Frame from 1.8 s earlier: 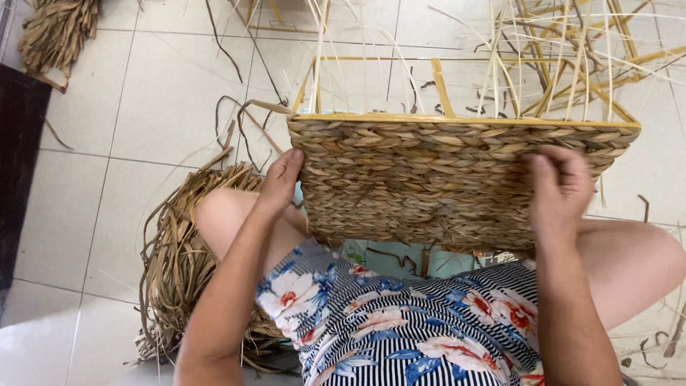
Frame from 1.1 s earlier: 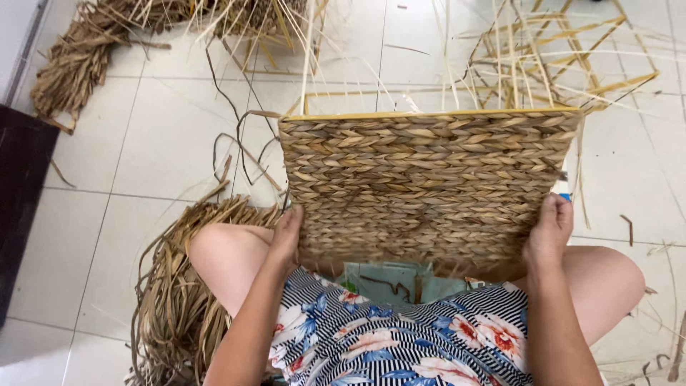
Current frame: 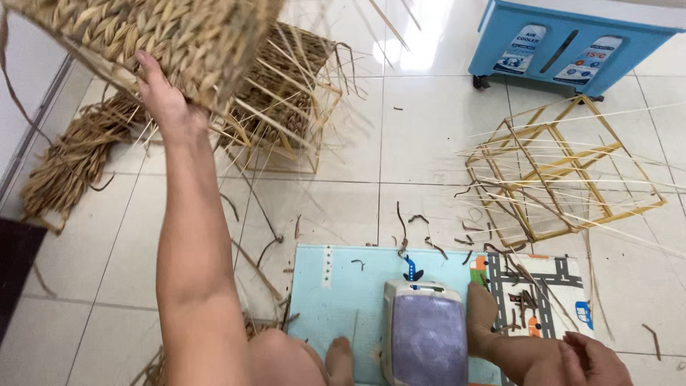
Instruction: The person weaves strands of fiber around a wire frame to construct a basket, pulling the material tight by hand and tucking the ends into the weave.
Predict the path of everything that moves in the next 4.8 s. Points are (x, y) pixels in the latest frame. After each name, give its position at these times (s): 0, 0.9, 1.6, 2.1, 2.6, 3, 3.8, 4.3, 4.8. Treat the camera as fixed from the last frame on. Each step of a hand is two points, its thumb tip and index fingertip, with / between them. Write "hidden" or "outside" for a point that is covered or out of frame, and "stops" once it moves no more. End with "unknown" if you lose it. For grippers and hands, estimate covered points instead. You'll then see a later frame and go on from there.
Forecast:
woven fiber basket: (161, 38) (288, 50) (288, 50) hidden hidden hidden hidden hidden hidden
yellow wire basket frame with white stakes: (563, 177) (563, 177) (587, 128) (484, 189) (419, 261) (423, 268) (421, 271) (429, 258) (436, 252)
left hand: (145, 62)/(159, 57) (313, 297)/(311, 279) (298, 293)/(296, 287) (332, 256)/(311, 234) (327, 313)/(308, 293) (337, 324)/(311, 301) outside outside/(314, 368) outside
right hand: (565, 348)/(571, 338) (581, 222)/(575, 223) (593, 140)/(593, 135) (600, 252)/(594, 239) (539, 335)/(534, 321) (544, 339)/(541, 322) (551, 343)/(549, 326) (555, 321)/(559, 319) (578, 327)/(570, 320)

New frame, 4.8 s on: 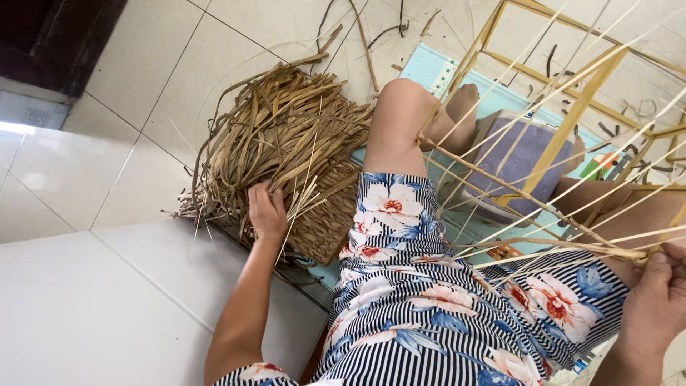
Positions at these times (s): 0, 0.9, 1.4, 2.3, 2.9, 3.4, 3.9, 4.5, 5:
yellow wire basket frame with white stakes: (568, 129) (583, 124) (576, 123) (575, 126) (576, 127) (579, 127) (579, 121) (603, 122) (603, 122)
long dried fiber strand: hidden hidden hidden hidden hidden (286, 165) (273, 56) (623, 287) (632, 268)
left hand: (278, 188)/(266, 181) (340, 173)/(336, 173) (334, 166)/(328, 160) (295, 203)/(286, 201) (295, 177)/(293, 170) (306, 184)/(301, 181) (296, 147)/(294, 137) (470, 266)/(478, 256) (477, 198)/(482, 190)
right hand: (658, 261)/(654, 253) (673, 266)/(659, 251) (673, 260)/(663, 248) (679, 276)/(675, 263) (671, 270)/(671, 260) (673, 271)/(674, 262) (649, 252)/(645, 254) (666, 312)/(653, 295) (678, 309)/(684, 303)

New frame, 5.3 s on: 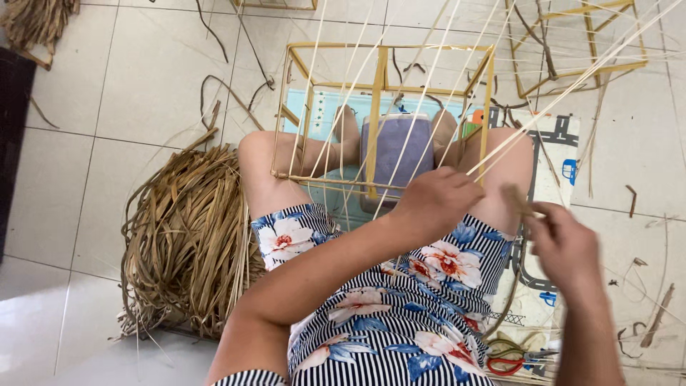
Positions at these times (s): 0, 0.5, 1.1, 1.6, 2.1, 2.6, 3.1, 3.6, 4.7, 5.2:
long dried fiber strand: (517, 202) (489, 198) (473, 193) (478, 195) (471, 195) (437, 219) (440, 195) (336, 110) (377, 212) (421, 267)
left hand: (466, 202)/(479, 194) (465, 180)/(464, 175) (444, 196)/(434, 194) (410, 191)/(408, 186) (434, 205)/(434, 192) (451, 221)/(437, 198) (399, 204)/(402, 195) (352, 180)/(356, 162) (481, 165)/(478, 145) (419, 202)/(438, 210)
right hand: (530, 221)/(533, 207) (497, 205)/(490, 195) (485, 193)/(480, 184) (503, 201)/(493, 188) (484, 258)/(476, 233) (400, 285)/(408, 226) (463, 202)/(466, 182) (466, 191)/(480, 188) (474, 205)/(479, 195) (461, 190)/(462, 184)

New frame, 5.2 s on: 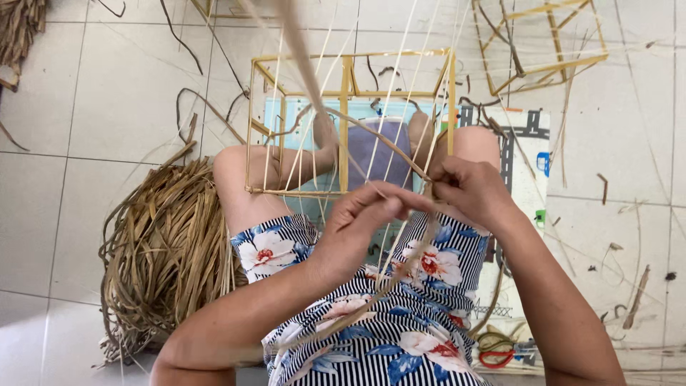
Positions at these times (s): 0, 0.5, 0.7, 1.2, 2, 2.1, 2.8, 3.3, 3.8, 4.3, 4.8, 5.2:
yellow wire basket frame with white stakes: (349, 127) (358, 126) (354, 125) (354, 127) (355, 127) (356, 127) (359, 124) (357, 125) (367, 123) (372, 128) (378, 126) (347, 132)
long dried fiber strand: (402, 268) (293, 250) (308, 168) (307, 184) (315, 231) (327, 228) (376, 251) (373, 251) (384, 248) (372, 262) stops
long dried fiber strand: hidden hidden hidden hidden hidden hidden hidden hidden hidden hidden (209, 233) (279, 207)
left hand: (390, 205)/(409, 211) (344, 252)/(353, 151) (181, 144)/(112, 76) (379, 204)/(383, 196) (405, 237)/(403, 196) (411, 224)/(413, 195) (415, 189)/(416, 181) (424, 193)/(420, 188) (369, 206)/(367, 205) (206, 234)/(209, 232) (223, 236)/(220, 237) (226, 232)/(233, 221)
right hand: (438, 190)/(439, 184) (436, 192)/(438, 188) (436, 194)/(436, 189) (438, 192)/(436, 186) (438, 186)/(436, 183) (440, 186)/(437, 182) (429, 193)/(431, 184) (430, 193)/(428, 184) (446, 182)/(447, 176) (481, 172)/(482, 160) (468, 186)/(471, 175) (383, 212)/(381, 174)

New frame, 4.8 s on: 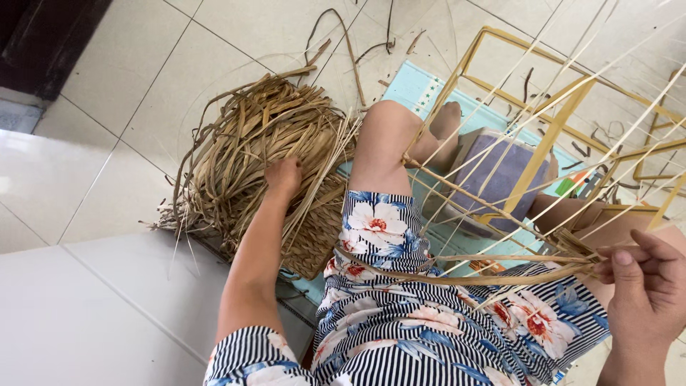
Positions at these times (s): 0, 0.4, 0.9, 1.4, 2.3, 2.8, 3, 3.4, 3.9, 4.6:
long dried fiber strand: (472, 279) (472, 279) (472, 279) (474, 270) (535, 251) (539, 238) (546, 239) (492, 169) (519, 164) (531, 166)
long dried fiber strand: (289, 159) (442, 185) (416, 209) (444, 180) (437, 198) (428, 194) (432, 200) (425, 197) (463, 249) (496, 239)
left hand: (300, 168)/(297, 167) (372, 182)/(385, 175) (541, 258)/(563, 231) (570, 235)/(567, 230) (553, 274)/(544, 256) (545, 223)/(540, 220) (541, 220)/(545, 219) (541, 235)/(562, 217) (586, 233)/(589, 231) (568, 206)/(601, 179)
right hand: (624, 257)/(633, 247) (551, 245)/(581, 208) (552, 253)/(558, 239) (591, 256)/(591, 251) (581, 241)/(578, 243) (584, 237)/(584, 240) (610, 241)/(616, 232) (567, 238)/(576, 238) (570, 253)/(583, 248) (565, 241)/(561, 229)

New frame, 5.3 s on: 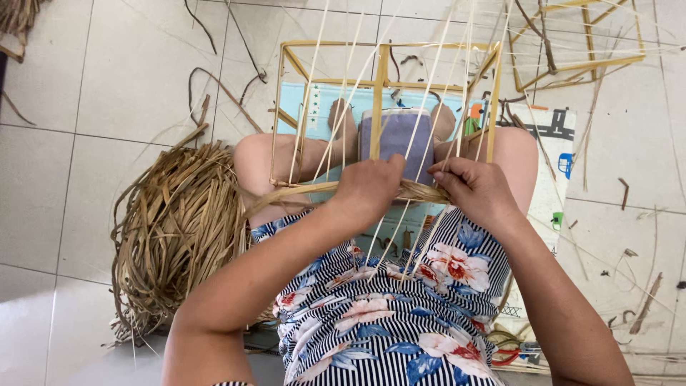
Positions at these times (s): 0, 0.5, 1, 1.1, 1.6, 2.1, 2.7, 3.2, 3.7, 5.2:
yellow wire basket frame with white stakes: (384, 118) (388, 119) (386, 120) (389, 122) (387, 120) (389, 120) (390, 123) stops
long dried fiber strand: (413, 193) (396, 195) (406, 203) (411, 203) (397, 209) (385, 216) (394, 191) (365, 175) (394, 176) (370, 192)
long dried fiber strand: (316, 188) (326, 169) (336, 176) (335, 176) (326, 157) (304, 201) (298, 195) (292, 204) (331, 196) (295, 184)
left hand: (395, 185)/(393, 175) (384, 208)/(385, 196) (408, 207)/(405, 194) (421, 195)/(416, 167) (379, 199)/(392, 217) (378, 193)/(377, 187) (377, 182)/(371, 180) (360, 202)/(368, 190) (415, 176)/(410, 175) (370, 194)/(355, 190)
right hand: (438, 177)/(435, 172) (415, 193)/(419, 185) (424, 194)/(432, 191) (427, 199)/(433, 194) (419, 184)/(423, 176) (415, 187)/(412, 180) (419, 183)/(415, 176) (399, 199)/(404, 188) (419, 205)/(420, 195) (385, 193)/(392, 181)

